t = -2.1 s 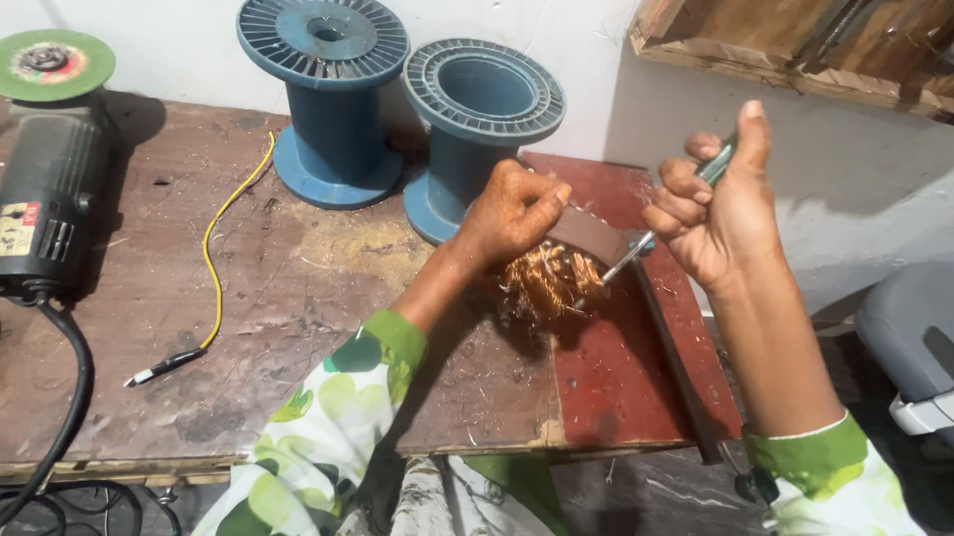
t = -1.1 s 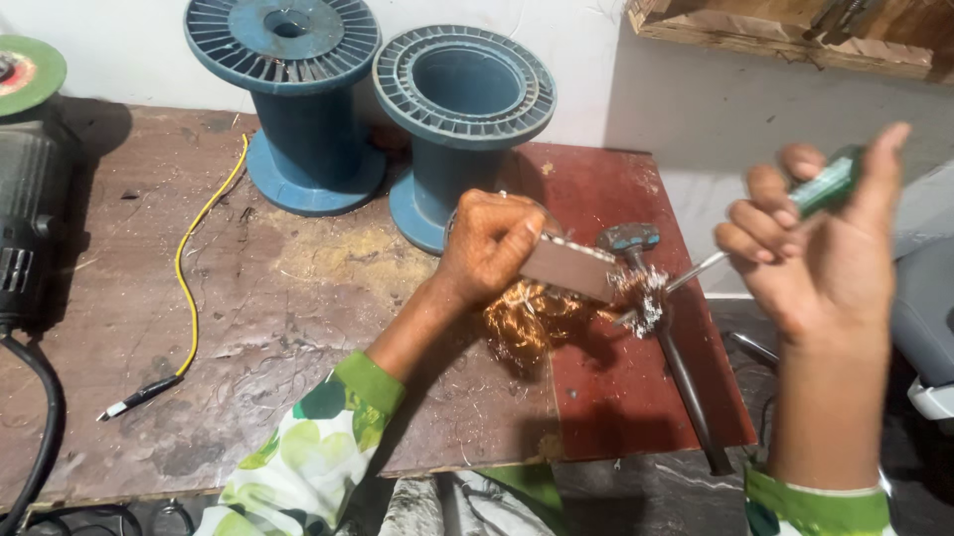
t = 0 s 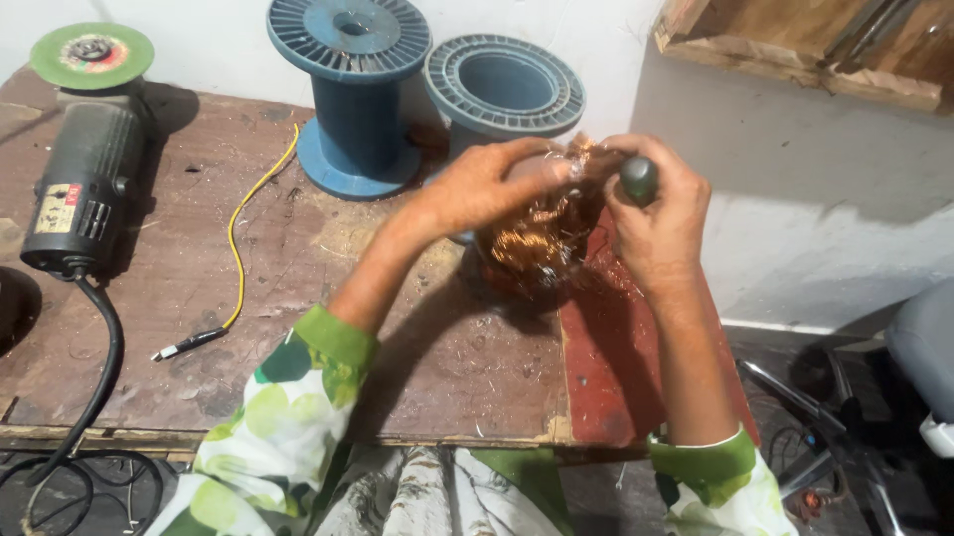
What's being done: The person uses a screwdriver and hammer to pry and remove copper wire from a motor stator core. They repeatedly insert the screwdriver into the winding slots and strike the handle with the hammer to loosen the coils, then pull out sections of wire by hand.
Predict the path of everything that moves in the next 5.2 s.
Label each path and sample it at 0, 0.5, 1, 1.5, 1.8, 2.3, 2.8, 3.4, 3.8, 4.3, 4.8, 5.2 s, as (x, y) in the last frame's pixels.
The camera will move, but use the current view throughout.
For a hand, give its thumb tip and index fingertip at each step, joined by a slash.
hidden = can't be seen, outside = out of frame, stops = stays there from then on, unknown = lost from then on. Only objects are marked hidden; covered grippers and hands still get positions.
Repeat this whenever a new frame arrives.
motor stator core with copper windings: (540, 220) (541, 229) (540, 221) (546, 243) (539, 215) (533, 222) (548, 232) (591, 247) (589, 237) (584, 236) (579, 226) (572, 219)
green-handled screwdriver: (638, 185) (640, 266) (634, 282) (588, 328) (678, 292) (748, 241) (710, 150) (662, 85) (623, 61) (665, 158) (615, 311) (587, 308)
left hand: (558, 173)/(544, 148) (567, 172)/(554, 156) (562, 169)/(546, 151) (567, 205)/(556, 178) (566, 184)/(550, 145) (554, 160)/(545, 164) (548, 135)/(535, 184) (613, 164)/(591, 201) (605, 146)/(588, 188) (618, 138)/(598, 178) (582, 140)/(582, 166) (558, 129)/(578, 122)
right hand: (616, 176)/(605, 148) (607, 258)/(612, 233) (640, 233)/(644, 238) (583, 321)/(582, 290) (650, 265)/(673, 216) (814, 218)/(826, 207) (796, 133)/(761, 124) (658, 6)/outside outside (648, 106)/(663, 106) (588, 325)/(617, 301) (572, 336)/(596, 325)

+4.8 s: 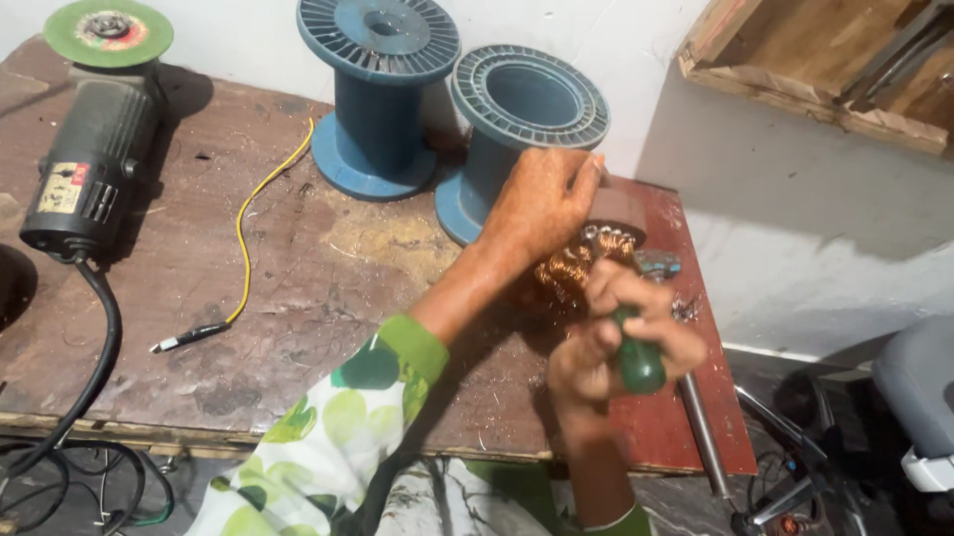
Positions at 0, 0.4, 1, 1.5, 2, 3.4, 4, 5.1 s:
motor stator core with copper windings: (589, 241) (582, 234) (586, 239) (594, 256) (591, 245) (546, 229) (543, 228) (552, 253)
green-handled screwdriver: (626, 331) (596, 323) (747, 235) (677, 105) (677, 139) (562, 322) (573, 343) (573, 343)
left hand: (599, 156)/(595, 182) (575, 143)/(595, 137) (601, 145)/(600, 141) (616, 168)/(603, 191) (611, 145)/(599, 181) (551, 136)/(542, 154) (609, 191)/(558, 176) (622, 203)/(570, 202)
right hand: (601, 343)/(629, 321) (580, 352)/(603, 342) (801, 183)/(793, 188) (679, 14)/(690, 42) (683, 71)/(661, 128) (577, 304)/(602, 263) (605, 245)/(619, 224) (612, 231)/(604, 233)

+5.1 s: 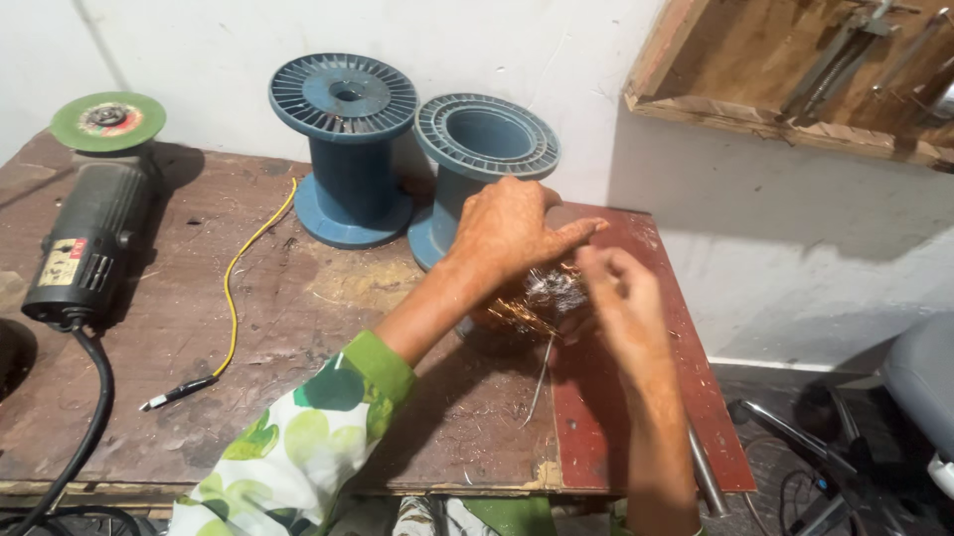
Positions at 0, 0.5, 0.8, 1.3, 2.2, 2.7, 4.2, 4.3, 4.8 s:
motor stator core with copper windings: (534, 283) (512, 251) (493, 254) (509, 252) (489, 257) (509, 257) (527, 261) stops
loose copper wire clump: hidden hidden hidden hidden hidden (595, 206) (585, 304) stops
left hand: (594, 230)/(547, 233) (567, 189)/(533, 198) (535, 179)/(509, 193) (564, 195)/(515, 197) (546, 197)/(547, 184) (569, 175)/(524, 208) (587, 173)/(548, 212) (621, 204)/(564, 230) (583, 191)/(549, 182)
right hand: (586, 257)/(581, 260) (540, 239)/(558, 240) (519, 236)/(539, 225) (538, 248)/(554, 234) (506, 287)/(525, 264) (611, 213)/(591, 216) (619, 315)/(610, 283) (576, 314)/(581, 276) (619, 320)/(586, 313)

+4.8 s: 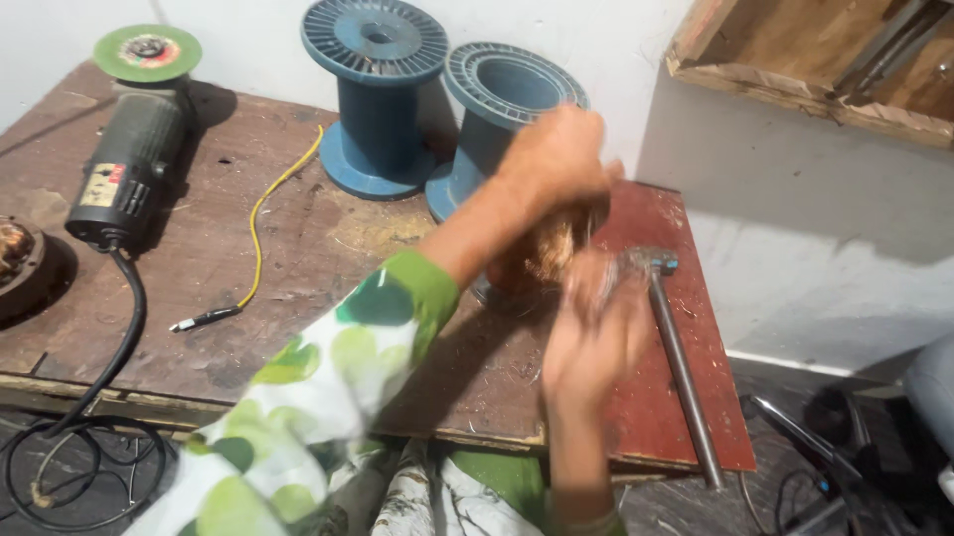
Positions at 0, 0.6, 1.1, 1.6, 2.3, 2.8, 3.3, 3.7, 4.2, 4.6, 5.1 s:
motor stator core with copper windings: (555, 231) (535, 215) (539, 219) (528, 218) (538, 218) (530, 206) (537, 207) (541, 205) (542, 210) stops
curved copper wire bundle: (599, 283) (602, 283) hidden hidden hidden (601, 296) (610, 303) (621, 298) (711, 254) (612, 207) (614, 217)
left hand: (611, 161)/(577, 150) (609, 179)/(557, 160) (630, 174)/(573, 184) (611, 153)/(571, 158) (610, 180)/(557, 176) (588, 155)/(538, 143) (594, 154)/(543, 143) (597, 153)/(546, 154) (599, 154)/(551, 160) (598, 156)/(547, 160) (605, 159)/(554, 152)
right hand: (634, 290)/(602, 281) (600, 298)/(612, 275) (549, 243)/(567, 226) (547, 220)/(568, 192) (569, 251)/(581, 226) (617, 267)/(634, 248) (622, 315)/(632, 297) (629, 318)/(638, 302) (705, 274)/(710, 260) (605, 209)/(611, 188) (582, 284)/(606, 280)

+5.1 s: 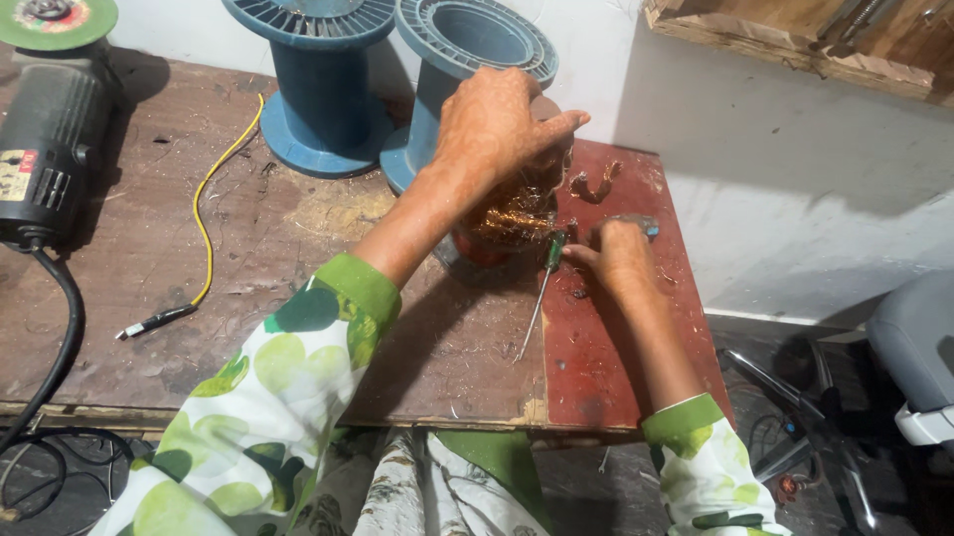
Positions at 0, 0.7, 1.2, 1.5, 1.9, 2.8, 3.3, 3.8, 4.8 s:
motor stator core with copper windings: (519, 186) (520, 192) (520, 194) (519, 195) (495, 193) (520, 192) (524, 177) (528, 174) (517, 168)
green-handled screwdriver: (541, 293) (541, 293) (541, 293) (541, 293) (541, 293) (541, 293) (547, 310) (637, 248) (876, 253)
loose copper wire clump: (581, 261) (583, 228) (579, 259) stops
left hand: (582, 123)/(527, 117) (584, 125)/(529, 123) (584, 128)/(531, 132) (586, 128)/(530, 137) (516, 110)/(513, 116) (553, 124)/(532, 114) (484, 165)/(487, 138) (559, 141)/(519, 114) (543, 131)/(503, 97)
right hand: (562, 254)/(585, 249) (573, 209)/(586, 196) (575, 183)/(581, 168) (575, 192)/(586, 171) (528, 188)/(556, 152) (582, 250)/(584, 224) (556, 305)/(555, 294) (613, 272)/(632, 232) (864, 254)/(810, 150)

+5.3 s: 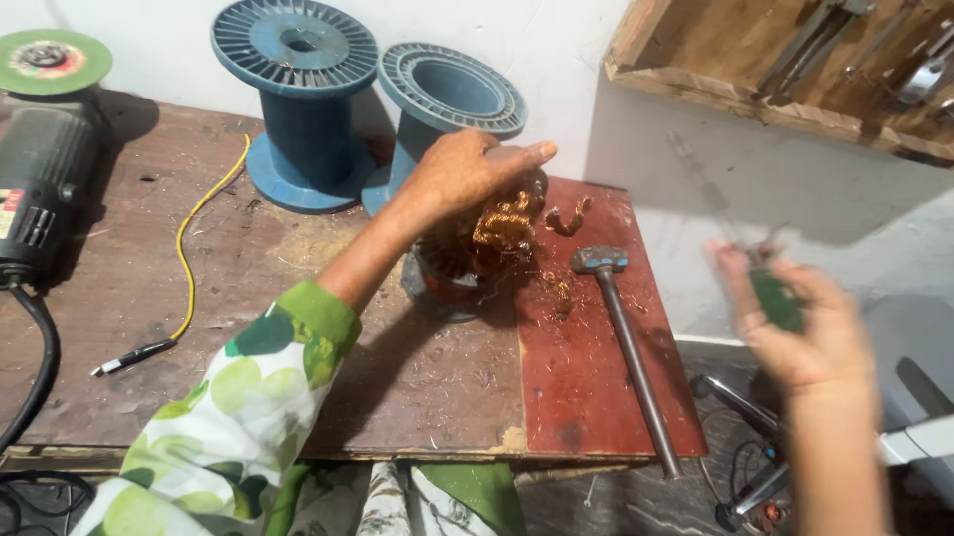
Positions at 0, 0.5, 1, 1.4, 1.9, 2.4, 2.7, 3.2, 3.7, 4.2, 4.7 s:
motor stator core with copper windings: (495, 216) (496, 211) (501, 227) (507, 258) (504, 269) (503, 253) (511, 235) (512, 225) (514, 218) stops
green-handled screwdriver: (741, 246) (621, 236) (598, 214) (548, 212) (525, 255) (598, 246) (545, 265) (553, 271) (527, 275) (532, 271) (562, 215)
left hand: (549, 159)/(504, 162) (497, 158)/(492, 170) (546, 163)/(521, 193) (553, 181)/(545, 209) (568, 209)/(535, 222) (552, 188)/(538, 205) (529, 144)/(509, 183) (523, 139)/(509, 155) (504, 136)/(498, 146) (510, 127)/(501, 138) (533, 144)/(526, 137)
right hand: (784, 267)/(778, 255) (630, 269)/(635, 228) (611, 228)/(610, 207) (531, 245)/(551, 239) (536, 259)/(574, 278) (611, 185)/(643, 210) (590, 252)/(618, 284) (582, 279)/(604, 286) (544, 320)/(554, 283) (538, 304)/(551, 248) (571, 243)/(559, 208)

